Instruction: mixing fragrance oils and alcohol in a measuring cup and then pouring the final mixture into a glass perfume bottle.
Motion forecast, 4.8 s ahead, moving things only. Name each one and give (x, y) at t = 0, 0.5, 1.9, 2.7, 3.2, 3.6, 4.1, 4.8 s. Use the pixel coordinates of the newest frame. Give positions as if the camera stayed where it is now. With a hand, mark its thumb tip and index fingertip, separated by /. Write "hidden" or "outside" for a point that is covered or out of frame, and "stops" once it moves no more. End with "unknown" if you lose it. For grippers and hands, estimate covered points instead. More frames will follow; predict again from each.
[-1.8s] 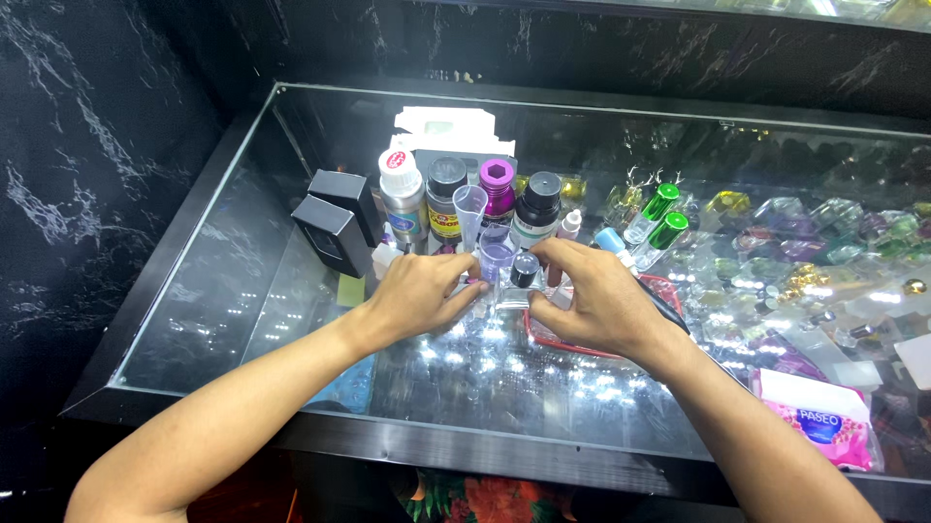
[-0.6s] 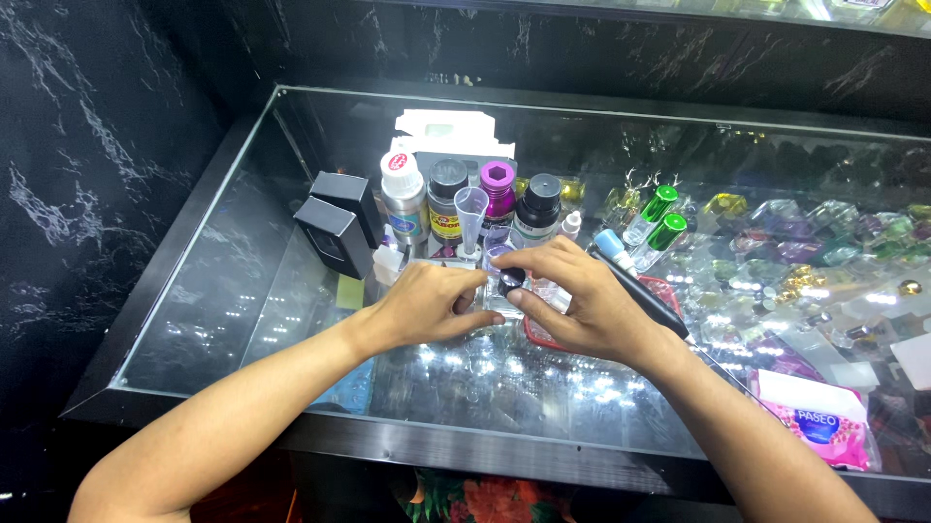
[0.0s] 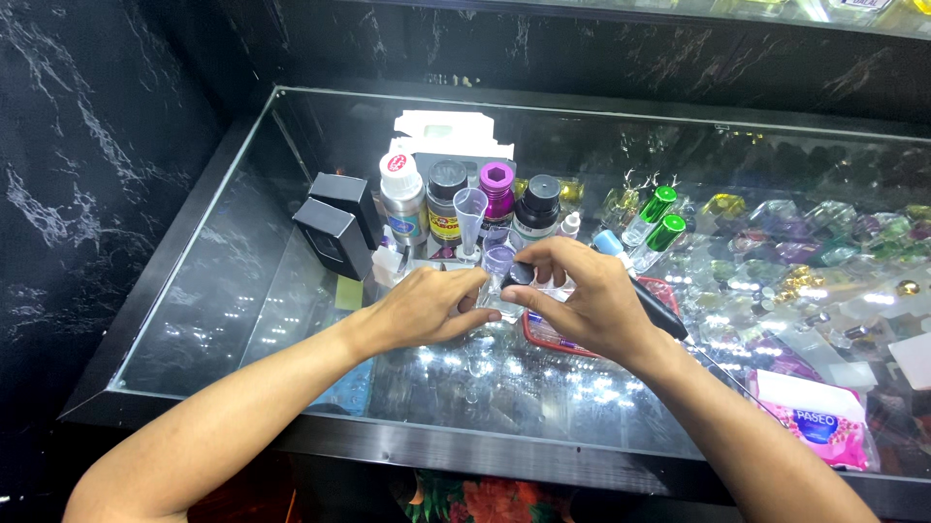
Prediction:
black perfume bottle cap: (521, 273) (524, 274) (547, 266) (534, 291) stops
left hand: (498, 314)/(469, 305) (495, 313)/(470, 303) (494, 314)/(463, 305) (496, 318)/(473, 300) (497, 313)/(480, 297) (492, 304)/(472, 305) (490, 294)/(467, 299) (493, 295)/(471, 300)
right hand: (512, 289)/(516, 257) (513, 288)/(520, 263) (548, 279)/(544, 251) (497, 277)/(537, 298) (508, 253)/(537, 302) (509, 257)/(536, 295) (509, 279)/(510, 266) (520, 276)/(520, 269)

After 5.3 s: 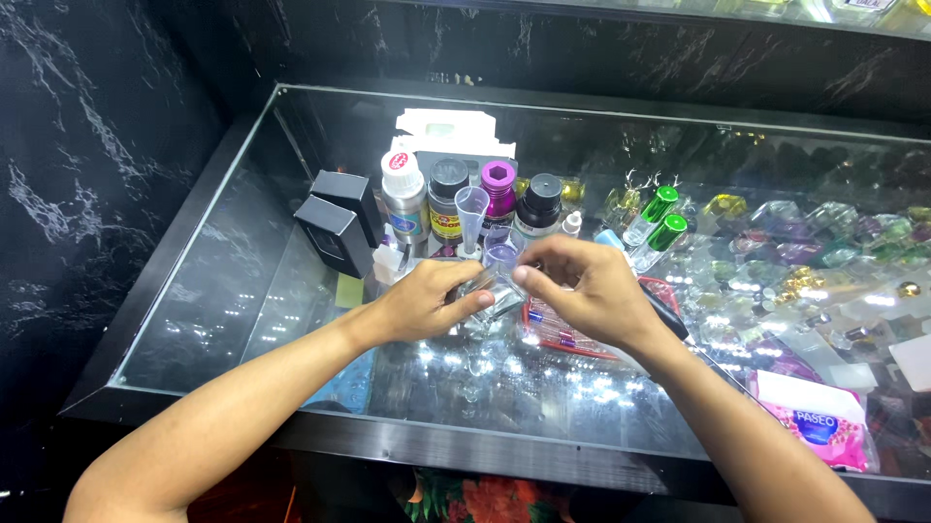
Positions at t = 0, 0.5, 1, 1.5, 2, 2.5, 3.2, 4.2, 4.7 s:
black spray pump with dip tube: hidden (576, 232) (554, 249) (535, 265) (535, 265) (535, 265) (535, 265) (535, 265) hidden
small translucent white funnel: hidden hidden hidden hidden hidden (545, 254) (528, 267) (500, 266) (500, 266)
small clear plastic measuring cup: (500, 257) (500, 257) (500, 257) (500, 257) (500, 257) (500, 257) (500, 257) (500, 257) (530, 255)
left hand: (495, 294)/(471, 299) (486, 304)/(458, 299) (486, 303)/(458, 299) (487, 303)/(455, 296) (488, 302)/(455, 298) (488, 303)/(452, 299) (488, 300)/(462, 296) (475, 299)/(472, 267) (476, 298)/(476, 269)
right hand: (523, 277)/(515, 262) (577, 244)/(569, 227) (547, 266)/(548, 240) (575, 269)/(565, 256) (574, 267)/(562, 254) (560, 256)/(556, 237) (544, 275)/(530, 260) (526, 277)/(518, 250) (525, 279)/(535, 242)

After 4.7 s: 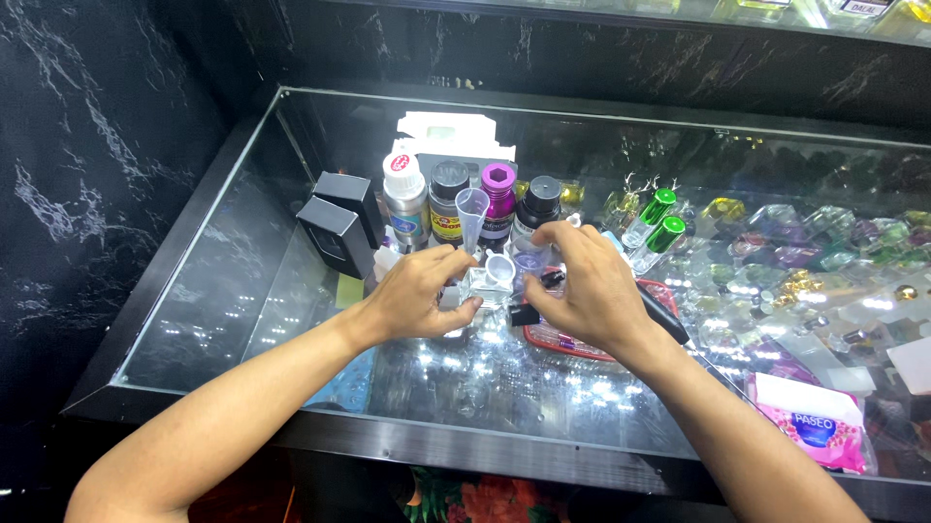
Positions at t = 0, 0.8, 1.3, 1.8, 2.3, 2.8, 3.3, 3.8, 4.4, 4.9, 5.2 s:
clear square glass perfume bottle: (487, 292) (496, 292) (505, 284) stops
small translucent white funnel: (500, 269) (501, 266) (509, 258) stops
small clear plastic measuring cup: (531, 256) (549, 253) (568, 250) (566, 240) (555, 240) (549, 242) stops
left hand: (478, 299)/(477, 270) (482, 297)/(488, 268) (495, 298)/(497, 269) (512, 298)/(513, 254) (486, 259)/(505, 240) (495, 252)/(506, 240) stops
right hand: (526, 280)/(536, 243) (539, 270)/(552, 230) (555, 254)/(558, 211) (543, 268)/(568, 214) (536, 269)/(558, 217) (538, 264)/(555, 214) (540, 263)/(551, 212) (542, 262)/(546, 214) stops

